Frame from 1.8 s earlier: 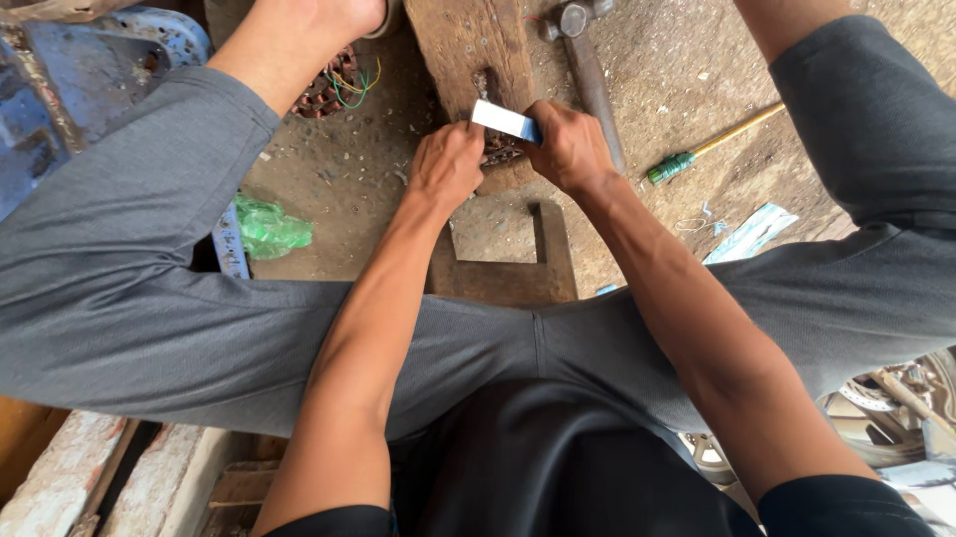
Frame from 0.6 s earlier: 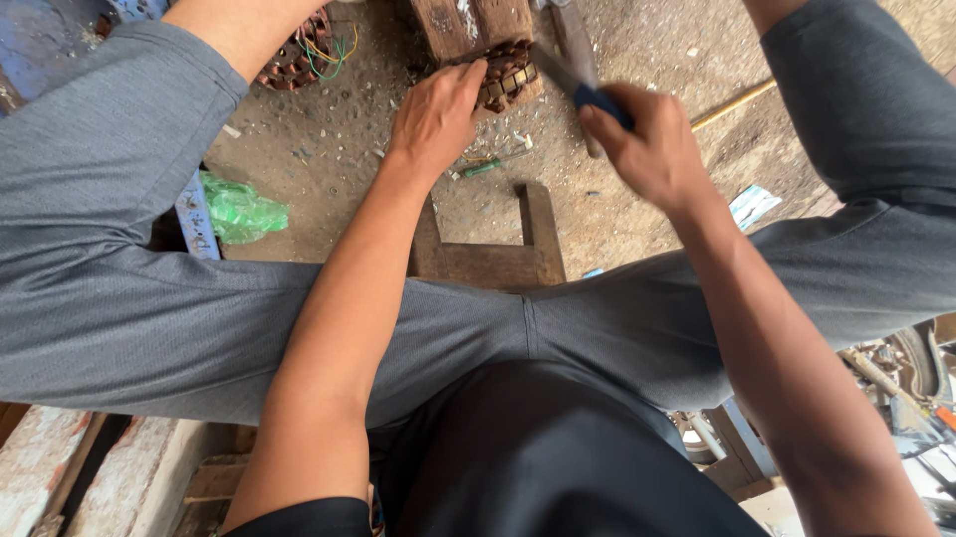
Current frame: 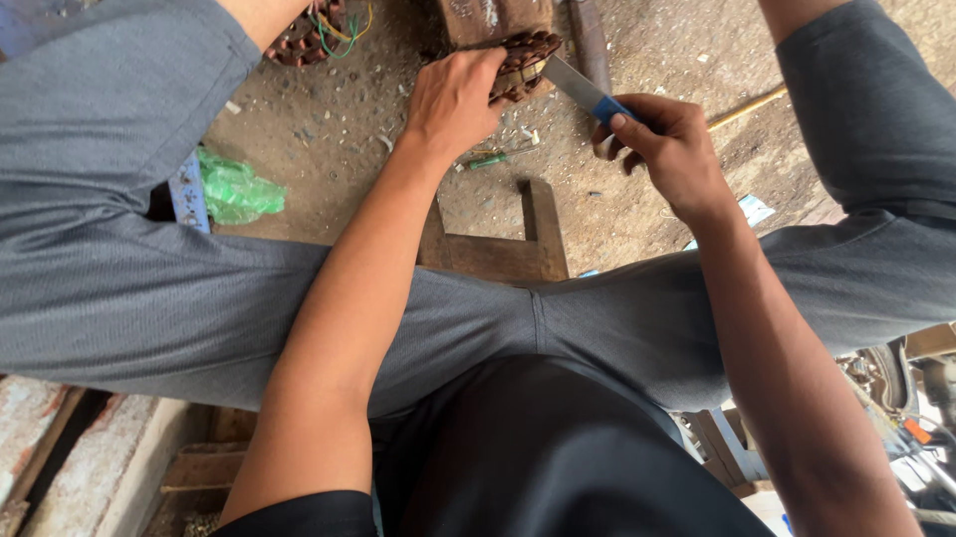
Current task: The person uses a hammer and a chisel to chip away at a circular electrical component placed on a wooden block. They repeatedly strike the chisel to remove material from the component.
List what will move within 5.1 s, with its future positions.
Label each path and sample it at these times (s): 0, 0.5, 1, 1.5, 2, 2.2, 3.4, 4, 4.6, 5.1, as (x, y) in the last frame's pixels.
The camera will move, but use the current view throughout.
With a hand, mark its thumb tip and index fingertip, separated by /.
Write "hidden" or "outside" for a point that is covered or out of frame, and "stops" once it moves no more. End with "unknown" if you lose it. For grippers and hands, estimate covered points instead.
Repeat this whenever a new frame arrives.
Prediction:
blue-handled chisel: (602, 106) (571, 100) (545, 88) (534, 82) (514, 105) (511, 110) (496, 138) (512, 90) (505, 18) outside
wooden-handled ball-peen hammer: (592, 52) (592, 52) (592, 52) (592, 52) (592, 52) (592, 52) (646, 66) (671, 195) (712, 164) (790, 270)
round copper-wound stator: (517, 66) (517, 56) (521, 53) (526, 52) (485, 61) (502, 57) (514, 61) (516, 44) (518, 33) (505, 37)
left hand: (494, 98)/(495, 50) (489, 96)/(491, 39) (494, 91)/(502, 31) (500, 90)/(508, 38) (540, 101)/(534, 107) (520, 106)/(513, 110) (498, 124)/(546, 91) (502, 83)/(551, 56) (516, 35)/(533, 19) outside
right hand: (611, 121)/(600, 113) (581, 114)/(563, 94) (573, 94)/(554, 98) (575, 82)/(549, 97) (550, 77)/(534, 58) (545, 114)/(532, 101) (642, 86)/(636, 93) (646, 261)/(641, 248) (702, 222)/(676, 221) (797, 296)/(743, 292)

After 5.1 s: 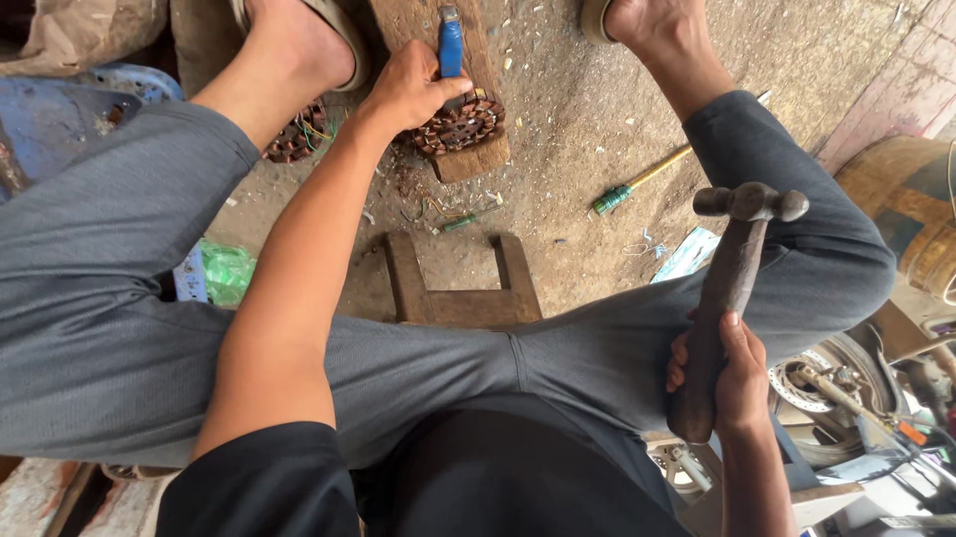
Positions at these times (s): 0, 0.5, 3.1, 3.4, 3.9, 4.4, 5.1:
blue-handled chisel: (450, 63) (444, 52) (373, 41) (366, 71) (322, 53) (355, 136) (438, 171)
wooden-handled ball-peen hammer: (726, 291) (708, 282) (675, 280) (674, 290) stops
round copper-wound stator: (457, 122) (457, 122) (457, 122) (457, 122) (457, 122) (457, 135) (478, 156)
left hand: (469, 85)/(453, 84) (471, 65)/(457, 54) outside (393, 47)/(389, 54) (341, 43)/(363, 66) (375, 114)/(386, 130) (459, 158)/(449, 144)
right hand: (736, 313)/(693, 315) (712, 298)/(675, 301) (674, 298)/(643, 312) (669, 304)/(637, 320) (668, 304)/(636, 319) (668, 301)/(638, 313) (677, 296)/(646, 305)

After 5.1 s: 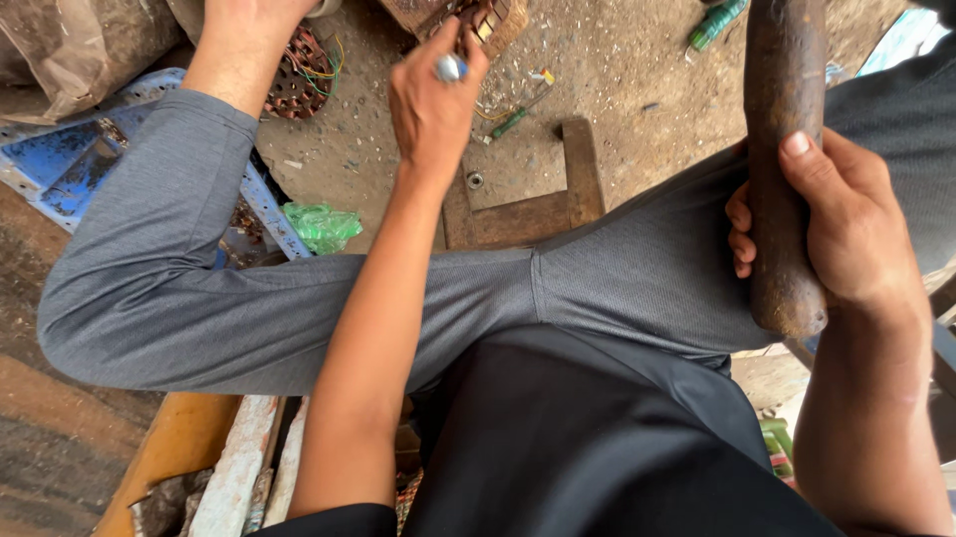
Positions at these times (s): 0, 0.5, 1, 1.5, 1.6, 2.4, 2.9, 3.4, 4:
blue-handled chisel: (451, 66) (462, 50) (474, 39) (487, 28) (489, 25) outside outside outside (530, 30)
wooden-handled ball-peen hammer: (784, 127) (613, 107) (576, 120) (561, 92) (564, 90) outside (553, 8) stops
round copper-wound stator: (475, 27) (466, 6) (445, 17) (456, 13) (458, 15) outside outside (489, 15) outside
left hand: (467, 38)/(457, 26) (475, 25)/(451, 1) (500, 25)/outside (501, 16)/outside (483, 18)/outside outside outside/(469, 18) (471, 38)/outside (473, 9)/outside
right hand: (792, 134)/(749, 160) (648, 180)/(658, 143) (601, 171)/(618, 130) (612, 166)/(618, 117) (613, 166)/(626, 120) outside (527, 1)/outside outside (557, 43)/(544, 24)

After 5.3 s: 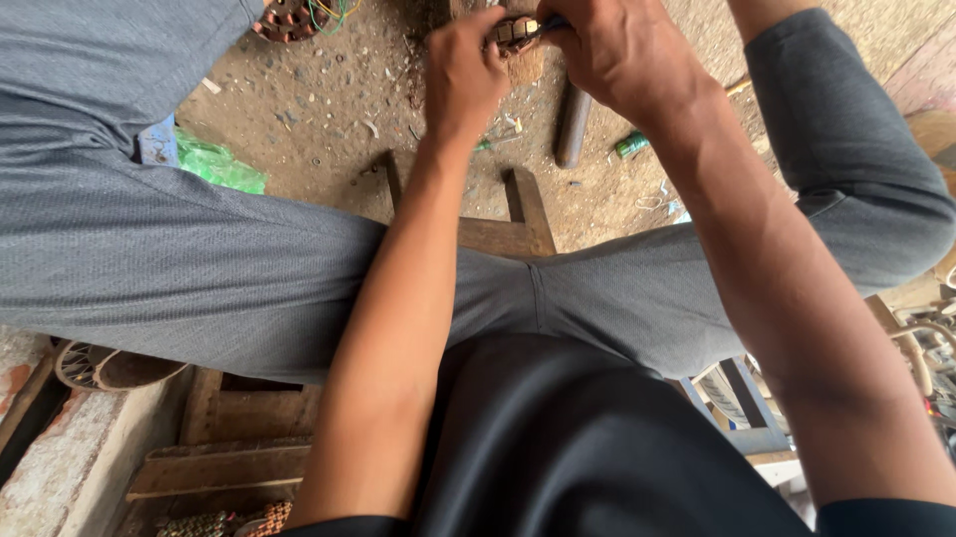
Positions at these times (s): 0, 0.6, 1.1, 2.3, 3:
blue-handled chisel: (554, 24) (524, 22) (499, 86) hidden (525, 49)
wooden-handled ball-peen hammer: (577, 101) (577, 101) (571, 86) (606, 129) (674, 114)
round copper-wound stator: (512, 33) (533, 30) (500, 46) (509, 39) (501, 41)
left hand: (497, 47)/outside (518, 35)/(514, 46) (496, 75)/(514, 49) (524, 60)/(537, 20) (518, 59)/(529, 24)
right hand: (552, 32)/(552, 16) (548, 44)/(551, 4) (545, 93)/(576, 104) (640, 188)/(654, 202) (650, 174)/(646, 197)

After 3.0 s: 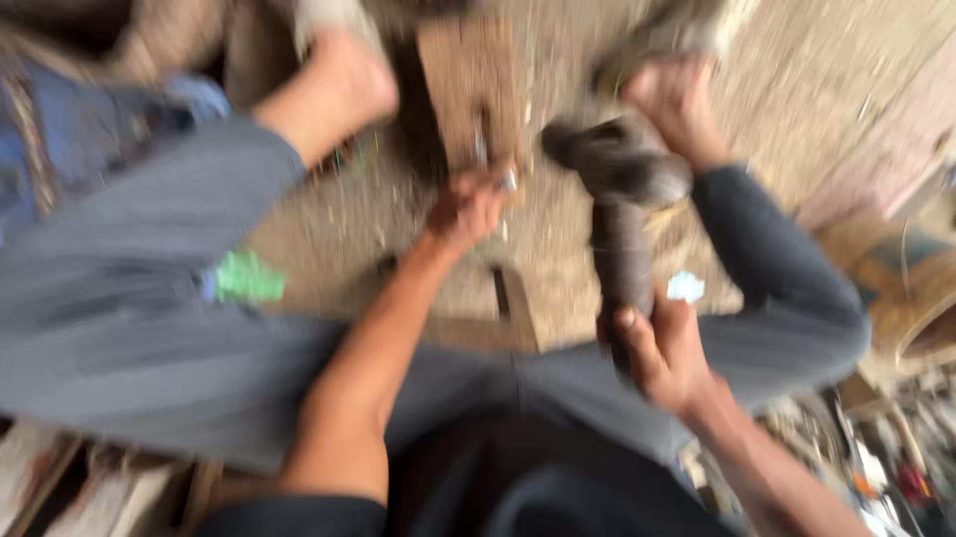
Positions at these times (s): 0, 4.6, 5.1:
wooden-handled ball-peen hammer: (621, 246) (729, 336) (704, 308)
right hand: (604, 297)/(605, 310) (746, 358)/(697, 371) (698, 325)/(684, 337)

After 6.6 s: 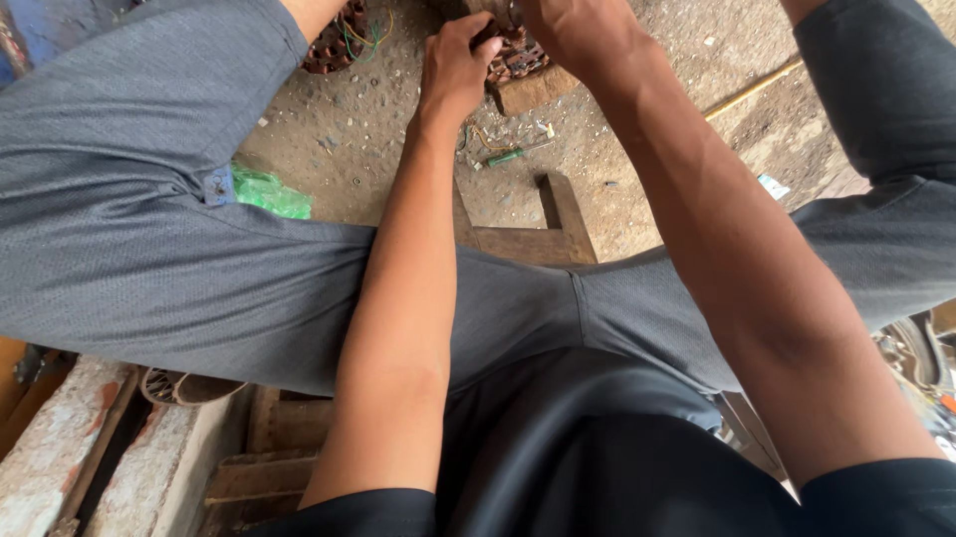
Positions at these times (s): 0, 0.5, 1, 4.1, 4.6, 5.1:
blue-handled chisel: hidden hidden (542, 32) hidden hidden (483, 45)
wooden-handled ball-peen hammer: (626, 57) (650, 63) stops
round copper-wound stator: (511, 51) (502, 60) (516, 52) (512, 47) (502, 66) (534, 53)
left hand: (499, 37)/(487, 11) (518, 43)/(516, 17) (501, 44)/(493, 13) (514, 62)/(507, 8) (500, 30)/(497, 21) (507, 59)/(512, 32)

